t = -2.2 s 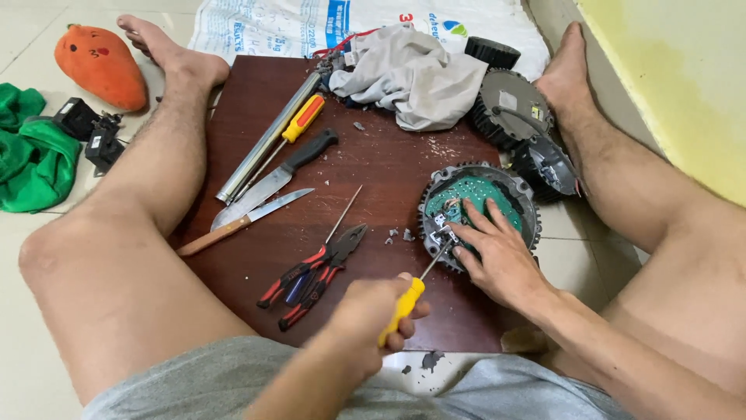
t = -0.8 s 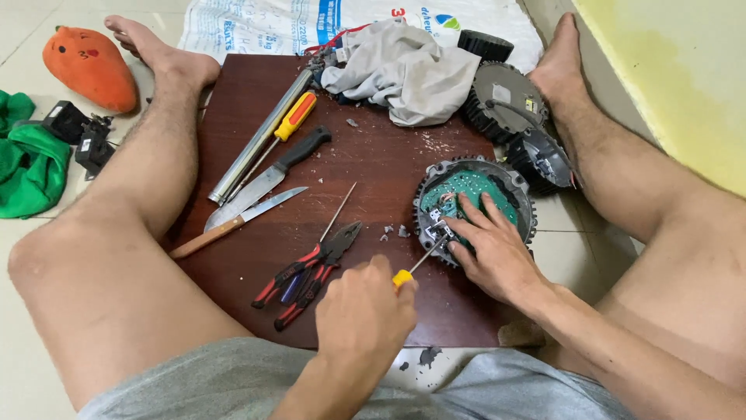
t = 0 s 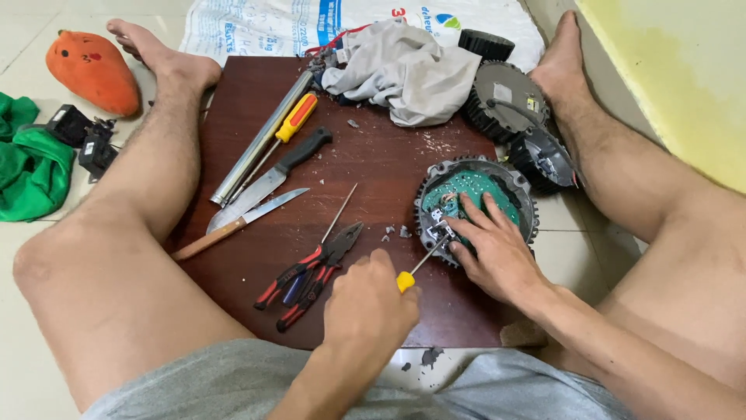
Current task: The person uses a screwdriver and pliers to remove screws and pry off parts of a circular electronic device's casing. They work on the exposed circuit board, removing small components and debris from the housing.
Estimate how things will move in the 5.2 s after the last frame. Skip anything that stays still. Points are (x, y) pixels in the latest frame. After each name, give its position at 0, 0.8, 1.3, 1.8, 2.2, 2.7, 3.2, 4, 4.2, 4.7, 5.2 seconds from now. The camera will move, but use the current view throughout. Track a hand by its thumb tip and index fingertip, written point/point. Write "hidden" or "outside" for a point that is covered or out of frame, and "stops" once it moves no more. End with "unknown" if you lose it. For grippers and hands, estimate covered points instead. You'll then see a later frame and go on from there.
yellow-handled screwdriver: (407, 280) (410, 277) (412, 279) (408, 280) (411, 281) (408, 284) (407, 285) (409, 285) (410, 285) (409, 240) (328, 236)
left hand: (416, 291)/(383, 284) (423, 287)/(386, 275) (425, 289)/(388, 275) (422, 280)/(388, 279) (425, 286)/(389, 279) (411, 282)/(388, 299) (410, 286)/(387, 298) (412, 283)/(393, 298) (412, 284)/(394, 300) (410, 250)/(396, 253) (334, 249)/(317, 230)
right hand: (453, 250)/(446, 221) (454, 249)/(446, 219) (452, 248)/(446, 217) (453, 248)/(447, 219) (454, 249)/(446, 218) (453, 246)/(455, 214) (459, 245)/(445, 230) (563, 152)/(566, 146) (551, 161)/(554, 158) (454, 215)/(467, 192) (508, 204)/(540, 182)

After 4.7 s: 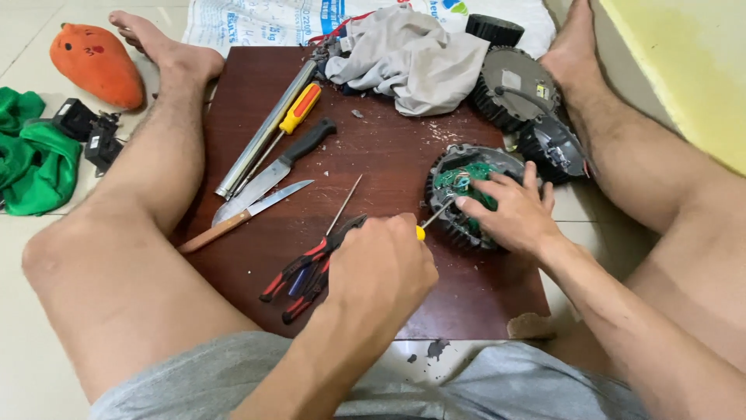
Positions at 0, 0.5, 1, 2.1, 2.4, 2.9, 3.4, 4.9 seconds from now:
yellow-handled screwdriver: (417, 232) (335, 229) (266, 203) (256, 220) stops
round finned casing with green circuit board: (484, 196) (484, 200) (481, 209) (482, 218) (473, 222) (502, 210) (525, 237) (521, 250)
blue-handled screwdriver: (325, 236) (318, 237) (313, 239) (377, 231) (379, 248) (442, 260) (457, 269) (454, 256)
red and black pliers: (317, 261) (317, 261) (322, 260) hidden hidden (336, 287) stops
left hand: (418, 243)/(404, 246) (341, 242)/(323, 223) (271, 223)/(259, 199) (385, 235)/(378, 229) (390, 251)/(385, 247) (454, 266)/(457, 238) (451, 272)/(462, 257) (447, 262)/(458, 250)
right hand: (462, 207)/(475, 184) (518, 195)/(551, 173) (519, 208)/(520, 206) (463, 178)/(472, 163) (473, 175)/(470, 185) (540, 193)/(549, 177) (552, 202)/(544, 173) (544, 210)/(542, 183)

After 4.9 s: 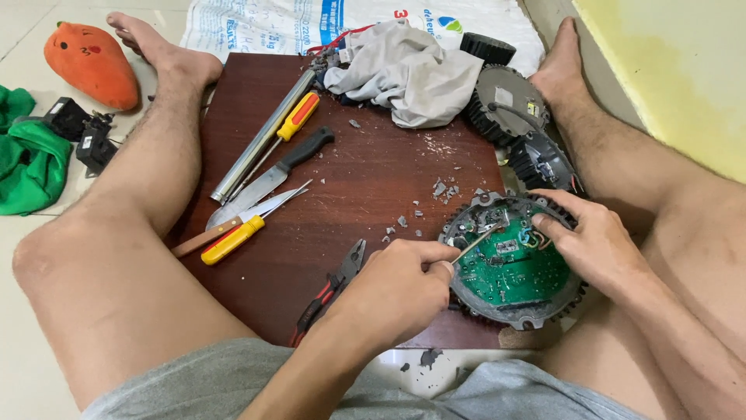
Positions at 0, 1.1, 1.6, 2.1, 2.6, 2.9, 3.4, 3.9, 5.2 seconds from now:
round finned casing with green circuit board: (513, 258) (512, 258) (512, 258) (509, 259) (509, 260) (509, 259) (512, 259) (503, 255) (491, 251)
blue-handled screwdriver: (451, 261) (461, 257) (440, 256) (441, 266) (445, 267) (443, 266) (448, 249) (450, 253) (301, 241)
left hand: (445, 267)/(454, 256) (444, 290)/(451, 280) (428, 265)/(439, 251) (439, 269)/(449, 261) (439, 267)/(454, 256) (439, 270)/(458, 257) (438, 259)/(460, 242) (432, 288)/(444, 247) (311, 265)/(294, 233)
right hand: (536, 219)/(533, 193) (532, 220)/(531, 194) (532, 223)/(529, 194) (529, 221)/(525, 192) (531, 224)/(527, 195) (531, 223)/(527, 195) (529, 222)/(524, 194) (521, 216)/(515, 194) (513, 281)/(569, 239)

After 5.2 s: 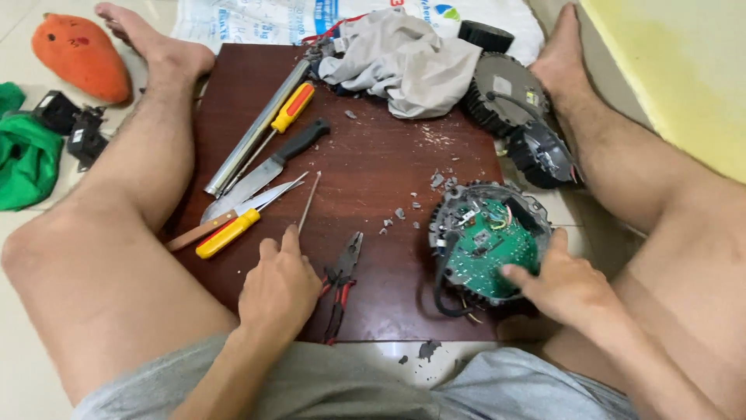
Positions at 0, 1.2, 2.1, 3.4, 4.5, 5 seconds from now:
yellow-handled screwdriver: (249, 217) (249, 217) (249, 217) (403, 237) (414, 241) (405, 245)
round finned casing with green circuit board: (491, 244) (481, 221) (480, 221) (478, 214) stops
blue-handled screwdriver: (297, 234) (305, 237) (391, 242) (317, 241) stops
left hand: (308, 259)/(290, 226) (334, 272)/(304, 255) (389, 245)/(378, 237) (404, 246)/(391, 238) (418, 248)/(400, 252) (397, 263)/(385, 246)
right hand: (512, 274)/(570, 231) (473, 239)/(487, 220) (473, 244)/(481, 221) (469, 237)/(481, 217) (469, 240)/(469, 223) (467, 241)/(469, 224)

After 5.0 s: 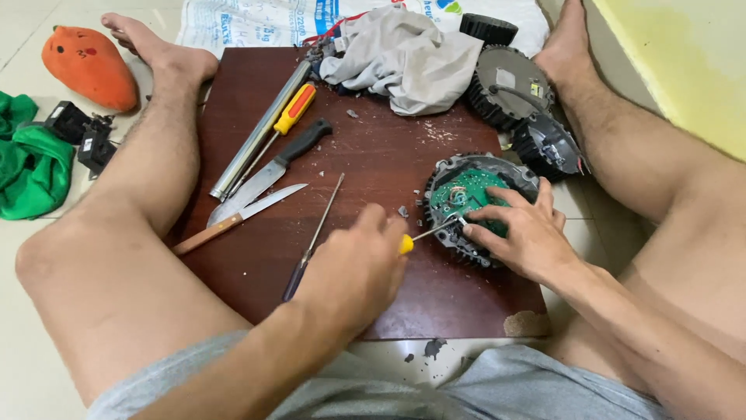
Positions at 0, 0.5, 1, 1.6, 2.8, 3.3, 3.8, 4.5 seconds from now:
left hand: (399, 263)/(387, 246) (403, 263)/(394, 253) (401, 265)/(387, 252) (406, 267)/(390, 264) (399, 242)/(387, 250) (407, 246)/(404, 257) (393, 241)/(399, 259) (407, 259)/(386, 232)

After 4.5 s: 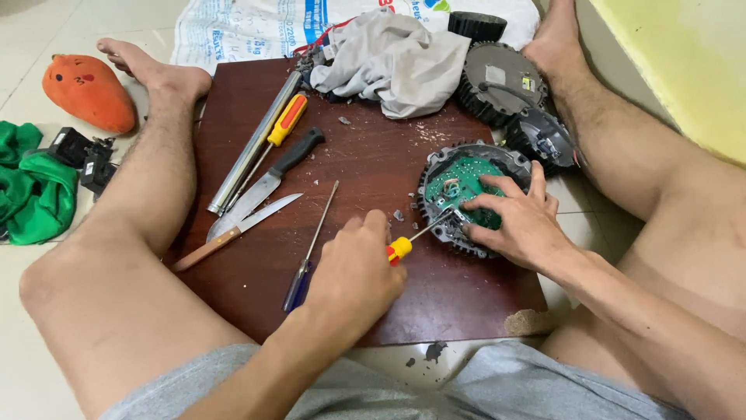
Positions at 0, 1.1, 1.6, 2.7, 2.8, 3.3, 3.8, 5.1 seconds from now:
yellow-handled screwdriver: (402, 246) (397, 241) (401, 244) (395, 236) (397, 239) (399, 244) (404, 249) (349, 271)
left hand: (403, 262)/(381, 236) (398, 241)/(374, 252) (395, 232)/(373, 252) (393, 246)/(366, 241) (388, 236)/(368, 251) (390, 238)/(361, 262) (422, 263)/(376, 252) (347, 273)/(338, 291)
right hand: (470, 237)/(466, 211) (467, 237)/(466, 210) (468, 237)/(465, 209) (467, 234)/(465, 208) (467, 236)/(465, 210) (467, 236)/(465, 210) (466, 236)/(464, 211) (469, 230)/(449, 206)

